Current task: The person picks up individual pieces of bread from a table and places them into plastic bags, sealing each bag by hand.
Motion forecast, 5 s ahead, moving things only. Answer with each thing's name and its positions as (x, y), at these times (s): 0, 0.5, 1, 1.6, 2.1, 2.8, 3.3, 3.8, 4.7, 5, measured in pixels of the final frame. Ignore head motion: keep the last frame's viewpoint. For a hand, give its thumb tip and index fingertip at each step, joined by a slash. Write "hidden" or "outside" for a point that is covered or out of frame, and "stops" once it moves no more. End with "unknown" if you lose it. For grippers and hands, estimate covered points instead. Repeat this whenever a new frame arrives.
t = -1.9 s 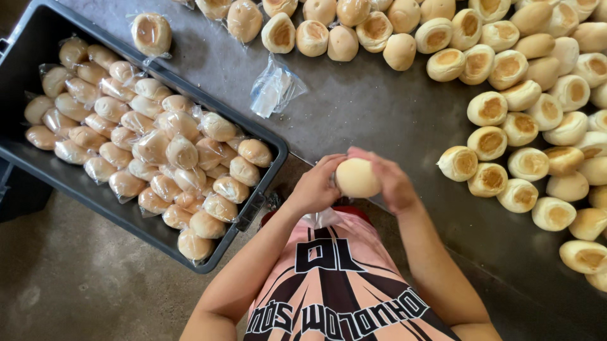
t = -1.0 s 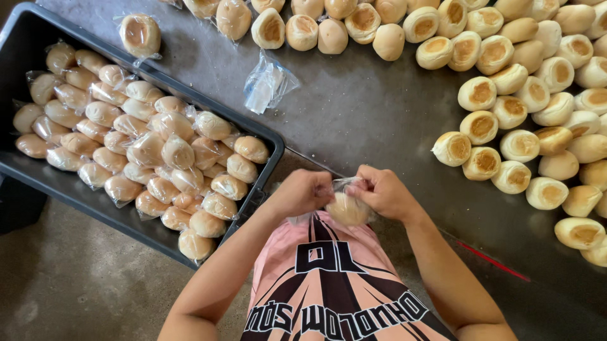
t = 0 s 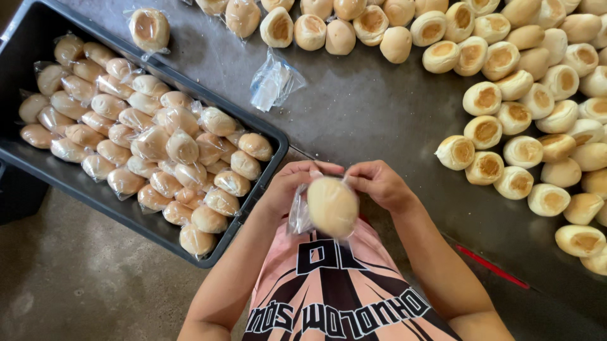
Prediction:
round bread roll: (332, 206) (319, 205) (319, 198) (324, 211) (310, 211) (317, 221) (120, 98) stops
clear plastic bag: (332, 197) (325, 195) (318, 194) (323, 208) (310, 207) (314, 219) (120, 98) stops
clear plastic bag: hidden hidden hidden hidden hidden hidden hidden hidden (357, 185) (355, 152)
bunch of empty plastic bags: (301, 212) (303, 220) (300, 227) (317, 239) (308, 241) (296, 244) (287, 212) (325, 201) (294, 210) (305, 200)
left hand: (311, 178)/(318, 181) (329, 199)/(329, 184) (313, 187)/(313, 177) (310, 171)/(313, 185) (311, 192)/(310, 157) (301, 201)/(295, 203) (277, 182)/(269, 172) (309, 157)/(307, 145) (328, 190)/(328, 187) (329, 167)/(327, 166)
right hand: (349, 179)/(344, 182) (309, 183)/(310, 179) (326, 189)/(324, 181) (335, 182)/(338, 186) (314, 179)/(316, 177) (304, 189)/(303, 196) (278, 192)/(287, 191) (345, 164)/(339, 166) (359, 165)/(354, 158) (352, 155)/(357, 131)

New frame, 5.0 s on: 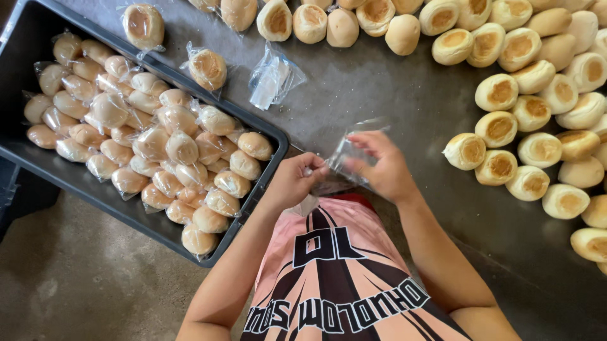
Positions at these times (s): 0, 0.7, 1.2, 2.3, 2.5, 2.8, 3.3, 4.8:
round bread roll: (452, 46) (452, 46) (452, 46) (429, 79) (402, 106) (362, 153) (342, 143) (341, 208)
clear plastic bag: (354, 153) (355, 161) (343, 122) (347, 142) (348, 142) (360, 133) (334, 136) (338, 203)
bunch of empty plastic bags: (303, 204) (304, 189) (321, 168) (319, 179) (289, 175) (326, 190) (301, 177) (322, 234)
left hand: (327, 170)/(325, 169) (331, 166)/(329, 157) (325, 135)/(318, 137) (321, 157)/(328, 135) (332, 151)/(338, 124) (347, 158)/(353, 126) (348, 160)/(351, 126) (321, 170)/(325, 183)
right hand: (350, 157)/(356, 131) (342, 138)/(343, 138) (351, 118)/(343, 122) (425, 63)/(437, 57) (427, 92)/(396, 89) (362, 135)/(363, 137) (352, 148)/(356, 130) (343, 172)/(337, 174)

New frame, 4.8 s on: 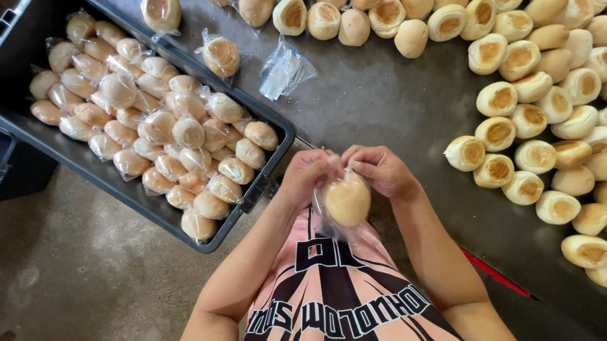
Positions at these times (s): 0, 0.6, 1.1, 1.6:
round bread roll: (347, 201) (321, 190) (335, 200) (216, 116)
clear plastic bag: (345, 194) (322, 186) (337, 195) (224, 115)
bunch of empty plastic bags: (327, 224) (269, 197) (319, 222) (279, 214)
left hand: (332, 161)/(335, 174) (323, 173)/(326, 150) (338, 186)/(328, 181) (276, 176)/(262, 183)
right hand: (353, 165)/(347, 167) (324, 161)/(326, 162) (331, 174)/(329, 175) (279, 182)/(266, 170)

